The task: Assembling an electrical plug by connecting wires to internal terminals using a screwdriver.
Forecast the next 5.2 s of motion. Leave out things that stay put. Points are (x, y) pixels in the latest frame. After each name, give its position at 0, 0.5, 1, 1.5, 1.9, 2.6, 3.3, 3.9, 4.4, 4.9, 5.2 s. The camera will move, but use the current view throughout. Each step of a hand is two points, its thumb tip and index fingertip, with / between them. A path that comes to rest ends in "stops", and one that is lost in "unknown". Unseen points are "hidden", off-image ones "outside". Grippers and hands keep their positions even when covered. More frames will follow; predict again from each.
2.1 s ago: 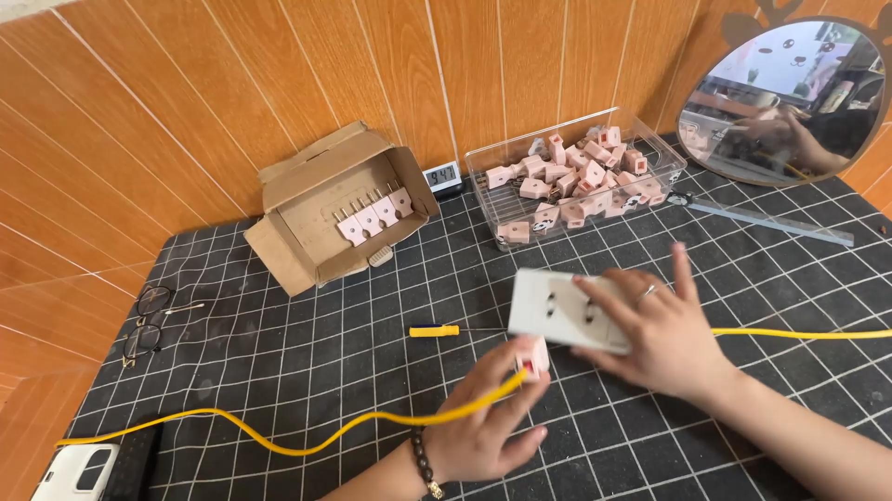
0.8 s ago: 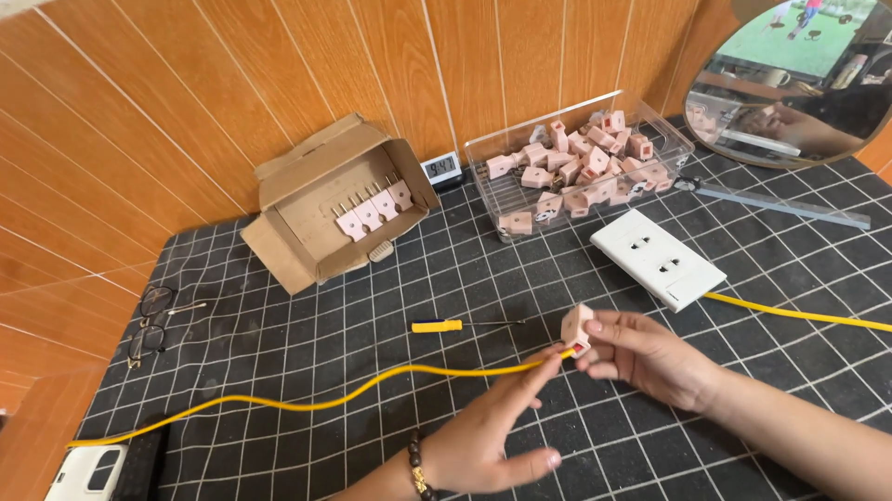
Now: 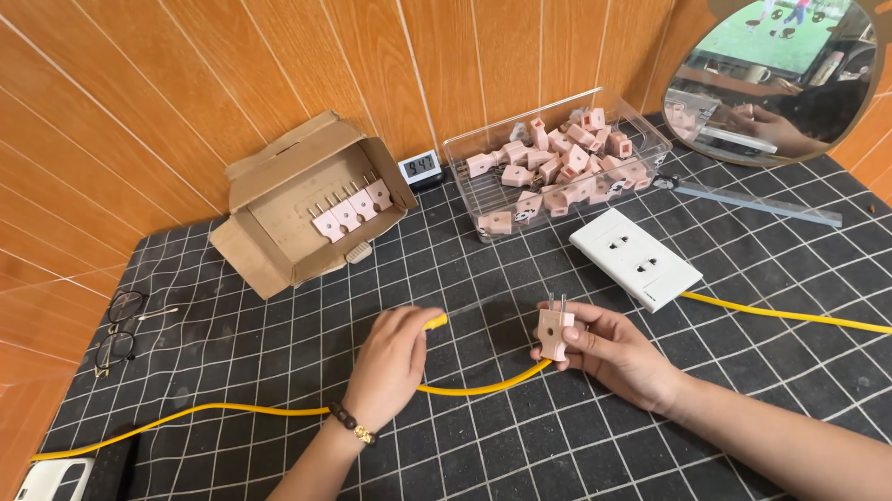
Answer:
yellow-handled screwdriver: (438, 321) (453, 352) (467, 357) (466, 352) (459, 351) (462, 357) (462, 351) stops
left hand: (420, 334)/(439, 313) (457, 360)/(476, 339) (464, 367)/(488, 353) (469, 363)/(477, 333) (466, 361)/(468, 337) (455, 352)/(469, 350) (456, 354)/(466, 341) (468, 364)/(473, 336) (462, 358)/(475, 340) stops

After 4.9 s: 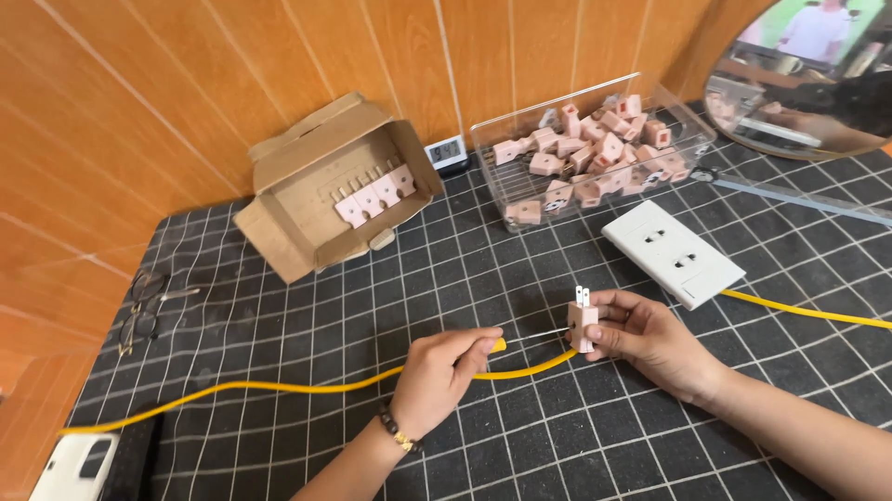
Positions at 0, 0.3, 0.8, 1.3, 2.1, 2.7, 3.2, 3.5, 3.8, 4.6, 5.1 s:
yellow-handled screwdriver: (495, 345) (494, 340) (493, 347) (497, 346) (502, 349) (501, 340) (520, 401) (518, 400) (513, 396) (518, 407) (531, 395)
pink plug cover half: (577, 327) (577, 329) (575, 330) (577, 330) (581, 326) (550, 316) (515, 347) (515, 347) (515, 347) (580, 263) (586, 263)
pink plug base half: (590, 324) (589, 326) (588, 327) (592, 331) (599, 330) (603, 326) (606, 328) (614, 310) (577, 319) (601, 304) (618, 293)
metal plug prong: (578, 295) (578, 297) (578, 298) (584, 298) (599, 299) (583, 304) (580, 309) (565, 291) (547, 283) (567, 300) (584, 324)
metal plug prong: (585, 298) (585, 300) (583, 303) (588, 301) (603, 302) (587, 309) (587, 310) (569, 299) (552, 292) (572, 307) (573, 306)
left hand: (489, 347)/(501, 332) (492, 350)/(502, 329) (483, 342)/(492, 330) (494, 353)/(497, 336) (498, 352)/(499, 337) (501, 347)/(501, 338) (521, 398)/(526, 376) (527, 383)/(521, 374) (524, 374)/(518, 364) (532, 384)/(522, 383) (552, 419)/(537, 360)
right hand: (594, 335)/(582, 305) (592, 338)/(581, 307) (589, 340)/(582, 307) (586, 336)/(582, 312) (592, 323)/(571, 311) (600, 316)/(572, 303) (599, 327)/(569, 308) (603, 318)/(587, 274) (569, 355)/(578, 275) (595, 321)/(570, 287) (589, 334)/(574, 316)

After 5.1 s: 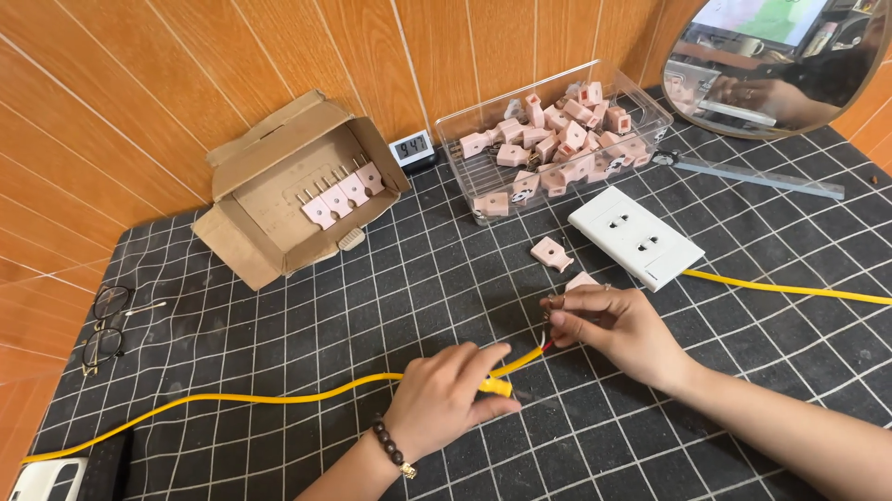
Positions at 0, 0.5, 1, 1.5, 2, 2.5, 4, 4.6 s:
yellow-handled screwdriver: (499, 387) (470, 339) (459, 343) (473, 345) (472, 342) (493, 387) (455, 343) (470, 351)
metal plug prong: (549, 313) (557, 302) (558, 306) (560, 307) (558, 308) (561, 304) (533, 328) (533, 328)
metal plug prong: (538, 296) (539, 295) (545, 300) (545, 301) (546, 301) (543, 327) (555, 319) (557, 318)
left hand: (519, 409)/(505, 351) (470, 343)/(475, 324) (461, 345)/(478, 332) (473, 360)/(484, 333) (469, 349)/(477, 331) (496, 394)/(493, 372) (451, 342)/(472, 334) (478, 369)/(476, 338)
right hand: (554, 323)/(540, 306) (567, 308)/(554, 299) (567, 313)/(552, 305) (566, 316)/(553, 305) (564, 319)/(551, 308) (561, 312)/(552, 295) (562, 319)/(548, 320) (559, 322)/(549, 320)

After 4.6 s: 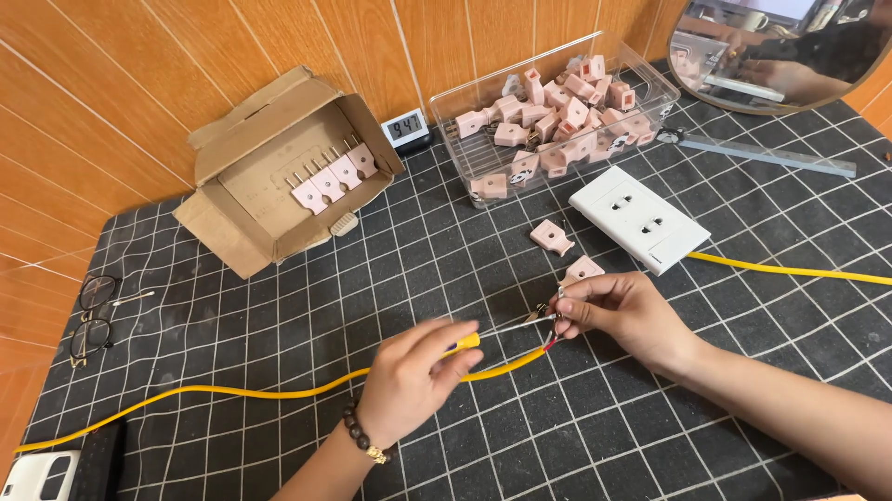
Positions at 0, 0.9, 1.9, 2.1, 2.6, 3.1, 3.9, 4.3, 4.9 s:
long yellow cable: (283, 395) (282, 390) (265, 366) stops
yellow-handled screwdriver: (468, 341) (492, 377) (463, 362) (513, 438) (502, 430) (493, 430) (495, 442) (502, 438) (468, 333)
pink plug base half: (581, 271) (581, 271) (581, 271) (581, 271) (579, 280) (565, 329) (551, 374) (549, 371) (574, 296)
metal plug prong: (559, 305) (562, 296) (550, 317) (545, 390) (535, 389) (528, 372) (531, 377) (530, 374) (551, 289)
left hand: (477, 359)/(475, 327) (492, 378)/(490, 357) (477, 337)/(476, 314) (533, 399)/(550, 379) (510, 378)/(522, 380) (496, 373)/(513, 371) (510, 380)/(517, 377) (506, 374)/(518, 370) (476, 350)/(468, 309)
right hand: (561, 309)/(550, 307) (568, 298)/(556, 292) (558, 322)/(543, 319) (549, 394)/(534, 398) (563, 304)/(573, 243) (569, 321)/(526, 301) (531, 395)/(525, 404) (532, 389)/(513, 392) (554, 303)/(558, 326)

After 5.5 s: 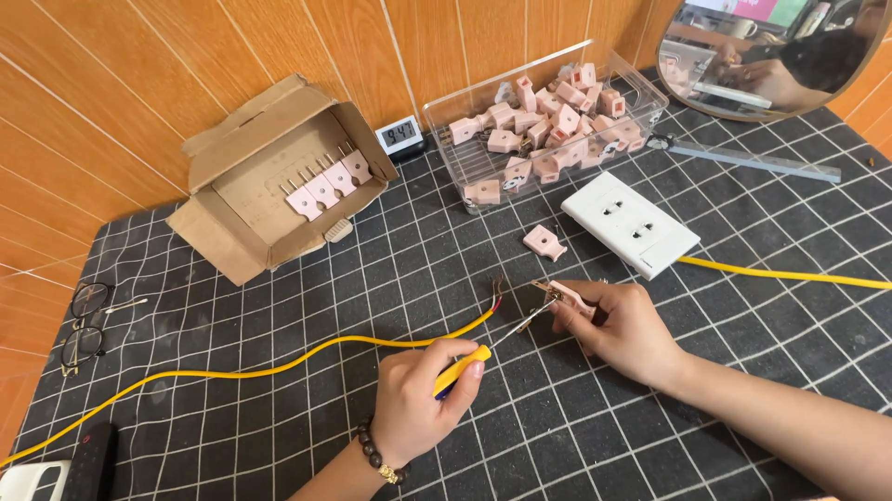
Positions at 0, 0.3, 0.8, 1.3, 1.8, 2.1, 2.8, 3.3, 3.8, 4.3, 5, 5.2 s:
yellow-handled screwdriver: (475, 358) (475, 354) (481, 350) (480, 345) (477, 343) (480, 343) (457, 363) (481, 396) (486, 417) (498, 424) (479, 352) (479, 350)
pink plug base half: (570, 298) (568, 297) (565, 299) (564, 300) (564, 302) (563, 301) (561, 305) (551, 328) (538, 369) (539, 380) (564, 293) (566, 292)
metal plug prong: (527, 321) (527, 321) (527, 321) (527, 321) (527, 321) (527, 321) (527, 321) (513, 362) (517, 373) (519, 383) (543, 286) (544, 284)
metal plug prong: (545, 289) (542, 287) (541, 289) (541, 291) (541, 294) (540, 292) (540, 294) (531, 316) (518, 358) (522, 365) (553, 282) (551, 280)
left hand: (479, 363)/(476, 352) (475, 361)/(473, 350) (482, 361)/(495, 349) (478, 362)/(474, 334) (479, 354)/(485, 337) (477, 355)/(481, 334) (486, 349)/(493, 346) (494, 369)/(506, 357) (498, 376)/(511, 366) (499, 378)/(510, 369) (462, 363)/(478, 343) (462, 361)/(476, 340)
right hand: (554, 306)/(553, 319) (555, 308)/(548, 289) (554, 313)/(546, 289) (552, 315)/(546, 291) (552, 315)/(547, 294) (552, 314)/(545, 296) (551, 298)/(525, 319) (545, 329)/(535, 357) (532, 368)/(532, 399) (531, 390)/(527, 400) (558, 305)/(539, 302) (557, 306)/(541, 300)

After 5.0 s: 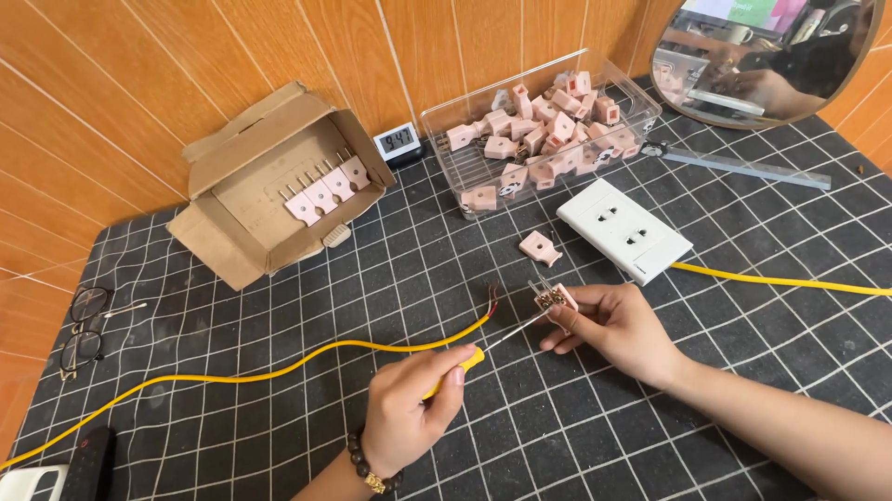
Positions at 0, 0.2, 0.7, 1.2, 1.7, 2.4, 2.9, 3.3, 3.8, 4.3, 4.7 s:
yellow-handled screwdriver: (472, 359) (473, 358) (467, 348) (478, 355) (473, 359) (465, 331) (457, 331) stops
pink plug cover half: (539, 248) (539, 248) (539, 248) (539, 248) (539, 248) (537, 243) (506, 324) (501, 359) (502, 368) (504, 369) (514, 371)
pink plug base half: (559, 301) (561, 300) (562, 301) (560, 302) (561, 300) (551, 281) (536, 351) (556, 312) (546, 322) (527, 359) (526, 368)
metal plug prong: (538, 294) (538, 292) (540, 289) (538, 290) (539, 289) (530, 282) (515, 352) (541, 298) (535, 303) (514, 336) hidden
metal plug prong: (548, 289) (547, 287) (547, 287) (545, 286) (546, 285) (536, 276) (522, 338) (550, 294) (548, 299) (522, 333) hidden
left hand: (457, 369)/(473, 350) (458, 368)/(471, 347) (447, 355)/(467, 342) (482, 373)/(485, 339) (470, 367)/(487, 349) (463, 354)/(467, 346) (494, 374)/(497, 338) (510, 392)/(505, 387) (522, 399)/(500, 373) (524, 402)/(495, 374) (535, 399)/(514, 376)
right hand: (553, 313)/(535, 309) (552, 313)/(536, 307) (554, 315)/(543, 311) (548, 318)/(538, 310) (550, 313)/(540, 315) (549, 294)/(537, 252) (534, 356)/(535, 372) (556, 312)/(528, 320) (541, 323)/(525, 322) (534, 343)/(506, 360) (530, 359)/(497, 354)

